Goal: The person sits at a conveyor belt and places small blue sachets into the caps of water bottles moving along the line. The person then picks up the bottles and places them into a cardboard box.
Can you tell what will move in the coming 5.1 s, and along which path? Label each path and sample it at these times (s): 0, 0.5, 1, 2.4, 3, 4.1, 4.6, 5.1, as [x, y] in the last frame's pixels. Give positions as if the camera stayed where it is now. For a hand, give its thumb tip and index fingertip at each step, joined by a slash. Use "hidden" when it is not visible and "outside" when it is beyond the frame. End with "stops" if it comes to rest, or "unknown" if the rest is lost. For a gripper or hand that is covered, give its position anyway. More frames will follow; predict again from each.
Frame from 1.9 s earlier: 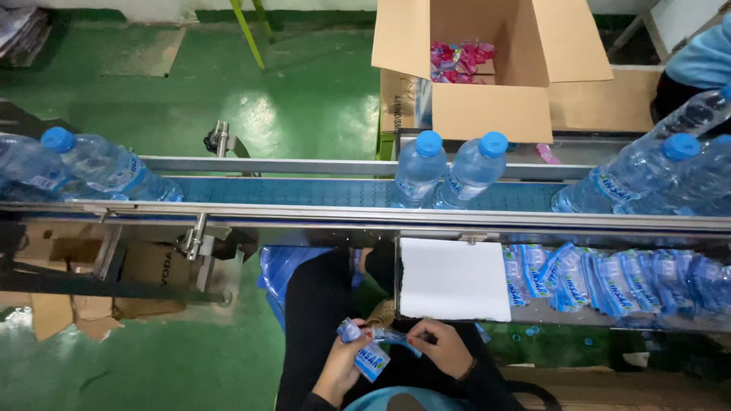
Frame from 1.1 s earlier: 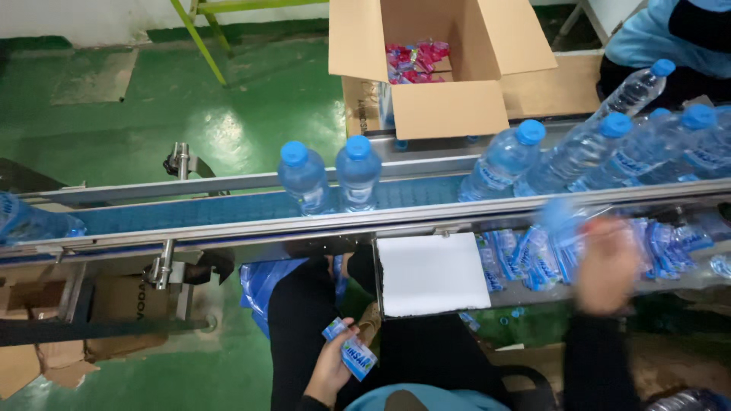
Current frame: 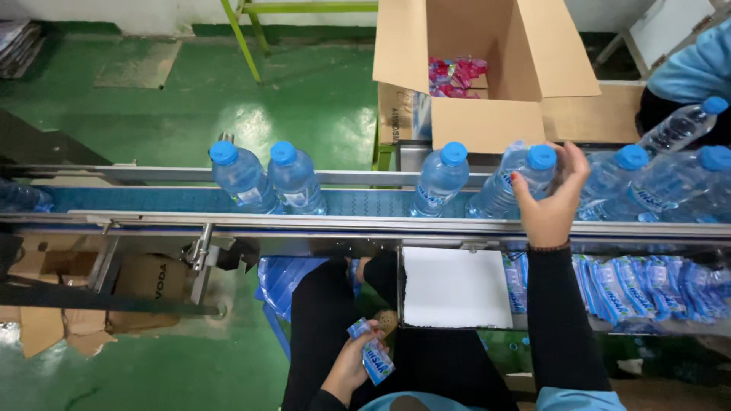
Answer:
stack of blue label sleeves: [372, 353] [372, 354] [369, 346] [373, 337] [370, 330] [361, 326] [370, 326] [398, 338]
blue label sleeve: [503, 186] [461, 194] [421, 196] [270, 228] [270, 228] hidden hidden hidden
blue label sleeve: hidden hidden hidden [541, 134] [435, 181] [330, 190] stops
left hand: [376, 332]/[376, 324] [378, 334]/[377, 325] [372, 334]/[380, 320] [379, 323]/[381, 320] [373, 315]/[383, 312] [360, 305]/[367, 303] [375, 309]/[374, 307] [400, 321]/[401, 318]
right hand: [517, 173]/[566, 145] [461, 185]/[515, 141] [403, 197]/[453, 151] [573, 196]/[578, 199] [438, 200]/[505, 168] [407, 192]/[451, 148] [384, 331]/[400, 312] [429, 327]/[433, 331]

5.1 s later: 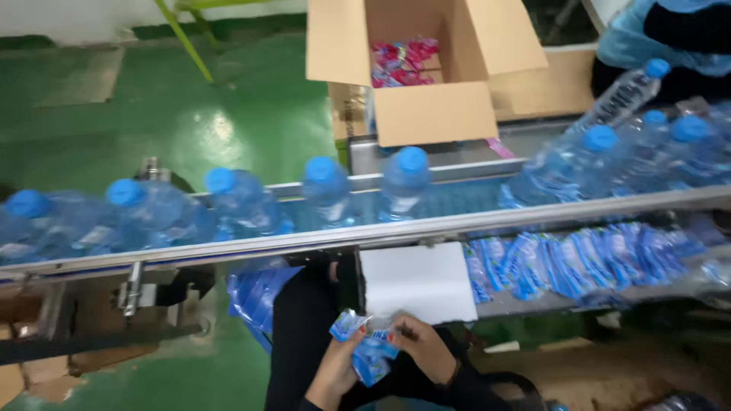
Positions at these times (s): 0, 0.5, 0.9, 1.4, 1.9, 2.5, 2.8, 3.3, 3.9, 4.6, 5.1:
stack of blue label sleeves: [362, 348] [324, 338] [334, 328] [356, 338] [360, 327] [311, 352] [311, 346] hidden hidden [326, 342] [310, 368]
blue label sleeve: [383, 333] [708, 135] [548, 173] [294, 219] [294, 219] [294, 219] [294, 219] [294, 219] hidden hidden hidden
left hand: [363, 331]/[364, 327] [322, 318]/[328, 312] [336, 311]/[340, 306] [365, 323]/[361, 320] [365, 308]/[368, 302] [313, 330]/[318, 322] [313, 322]/[318, 317] outside [343, 385]/[352, 378] [339, 347]/[344, 344] [315, 357]/[329, 346]
right hand: [390, 335]/[394, 338] [665, 170]/[668, 175] [521, 191]/[603, 158] [400, 349]/[402, 317] [635, 240]/[620, 244] [582, 194]/[682, 196] [448, 305]/[461, 285] [451, 306]/[462, 289] [447, 303]/[457, 287] [539, 265]/[570, 252] [689, 101]/[706, 107]

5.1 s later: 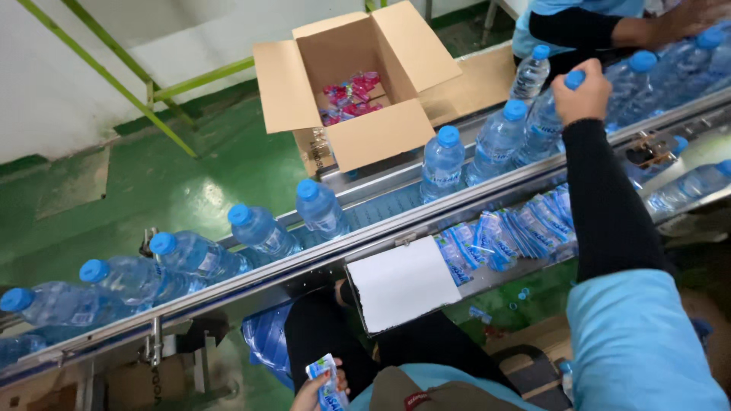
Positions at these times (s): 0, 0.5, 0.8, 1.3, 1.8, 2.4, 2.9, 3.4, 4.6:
stack of blue label sleeves: [328, 382] [328, 383] [326, 379] [351, 362] [346, 370] [344, 374] [358, 361] [347, 372] [349, 377]
blue label sleeve: hidden hidden hidden hidden [442, 214] [432, 185] [399, 202] [399, 202] hidden
left hand: [329, 371]/[342, 358] [325, 375]/[341, 360] [338, 374]/[347, 361] [356, 344]/[360, 346] [343, 350]/[347, 346] [344, 356]/[353, 354] [368, 347]/[370, 348] [351, 357]/[353, 356] [358, 359]/[357, 361]
right hand: [565, 72]/[577, 73] [515, 97]/[531, 95] [531, 213]/[522, 199] [361, 358]/[365, 353] [460, 224]/[453, 231] [412, 182]/[458, 142] [363, 366]/[371, 357] [362, 363]/[373, 354] [442, 297]/[435, 287]

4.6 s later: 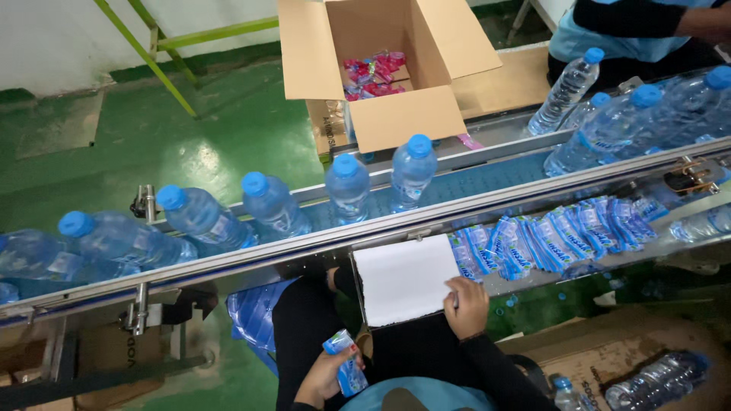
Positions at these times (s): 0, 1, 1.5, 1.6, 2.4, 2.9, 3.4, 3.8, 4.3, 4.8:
stack of blue label sleeves: [345, 363] [346, 360] [356, 349] [362, 347] [354, 345] [348, 348] [354, 346] [343, 352] [336, 361] [341, 356]
blue label sleeve: hidden hidden hidden hidden [436, 258] [383, 194] [255, 230] stops
blue label sleeve: hidden hidden hidden hidden hidden hidden [368, 337] [467, 145] hidden hidden
left hand: [356, 346]/[355, 348] [356, 346]/[355, 343] [365, 332]/[361, 330] [372, 333]/[368, 330] [351, 329]/[357, 316] [346, 328]/[353, 324] [354, 326]/[355, 321] [341, 329]/[343, 326] [335, 343]/[337, 329] [341, 347]/[342, 328]
right hand: [453, 294]/[447, 283] [452, 293]/[446, 282] [402, 321]/[403, 308] [379, 346]/[383, 330] [464, 247]/[450, 254] [423, 179]/[470, 144] [367, 330]/[368, 330] [480, 157]/[477, 162] [373, 211]/[417, 172] [360, 256]/[377, 219]

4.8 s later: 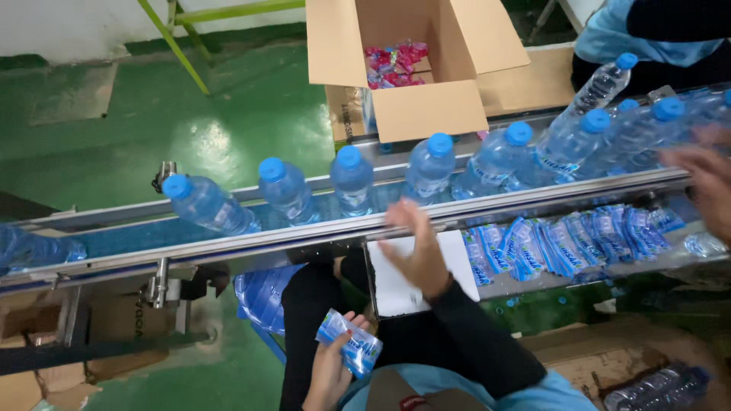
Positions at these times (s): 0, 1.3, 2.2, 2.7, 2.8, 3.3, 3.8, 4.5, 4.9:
stack of blue label sleeves: [349, 342] [361, 351] [358, 354] [358, 344] [356, 345] [344, 342] [354, 349] stops
blue label sleeve: hidden [520, 142] [376, 188] [376, 188] [376, 188] [376, 188] [376, 188] hidden hidden
blue label sleeve: hidden hidden [446, 325] [656, 139] [632, 155] [595, 165] stops
left hand: [350, 333]/[352, 315] [359, 334]/[360, 328] [363, 333]/[361, 325] [363, 331]/[364, 325] [359, 329]/[363, 325] [360, 328]/[347, 334] [363, 336]/[362, 331] [365, 335]/[367, 329] [367, 335]/[369, 328]
right hand: [378, 246]/[398, 210] [529, 139]/[546, 141] [425, 305]/[420, 304] [582, 136]/[626, 119] [559, 146]/[622, 123] [380, 344]/[384, 315] [373, 354]/[377, 344] [371, 351]/[370, 342] [372, 353]/[370, 343]

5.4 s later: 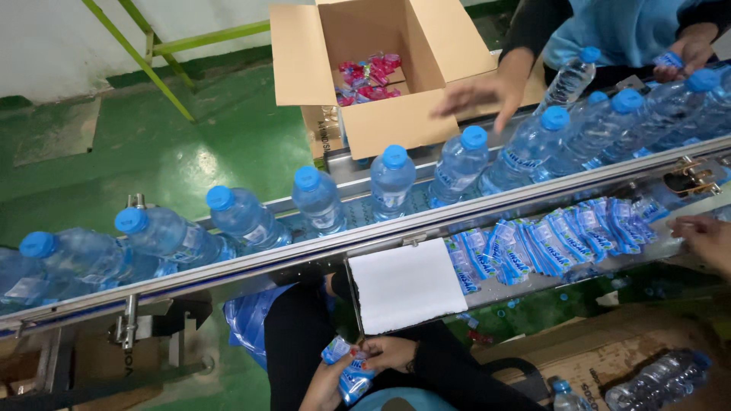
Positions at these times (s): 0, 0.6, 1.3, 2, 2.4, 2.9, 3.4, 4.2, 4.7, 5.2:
stack of blue label sleeves: [347, 369] [348, 365] [344, 369] [361, 335] [366, 346] [361, 344] [365, 349] [351, 356] [355, 357] [365, 358]
blue label sleeve: hidden hidden [443, 157] [352, 219] [352, 219] [352, 219] [352, 219] hidden hidden hidden
blue label sleeve: hidden hidden hidden [385, 326] [516, 156] [471, 178] [429, 192] hidden hidden hidden
blue label sleeve: hidden hidden hidden hidden hidden hidden [371, 318] [332, 217] [360, 205] [360, 205]
blue label sleeve: hidden hidden hidden hidden hidden hidden hidden hidden [369, 347] [449, 286]
left hand: [353, 352]/[356, 345] [354, 349]/[356, 343] [348, 349]/[355, 347] [367, 318]/[365, 315] [363, 323]/[366, 311] [353, 322]/[363, 315] [363, 323]/[369, 313] [349, 334]/[355, 327] [361, 336]/[360, 332] [368, 344]/[374, 340]
right hand: [362, 366]/[362, 359] [364, 365]/[363, 358] [489, 151]/[515, 148] [376, 334]/[379, 319] [507, 170]/[508, 182] [411, 215]/[460, 178] [400, 307]/[399, 298] [358, 202]/[393, 165] [358, 356]/[365, 348] [462, 276]/[459, 286]

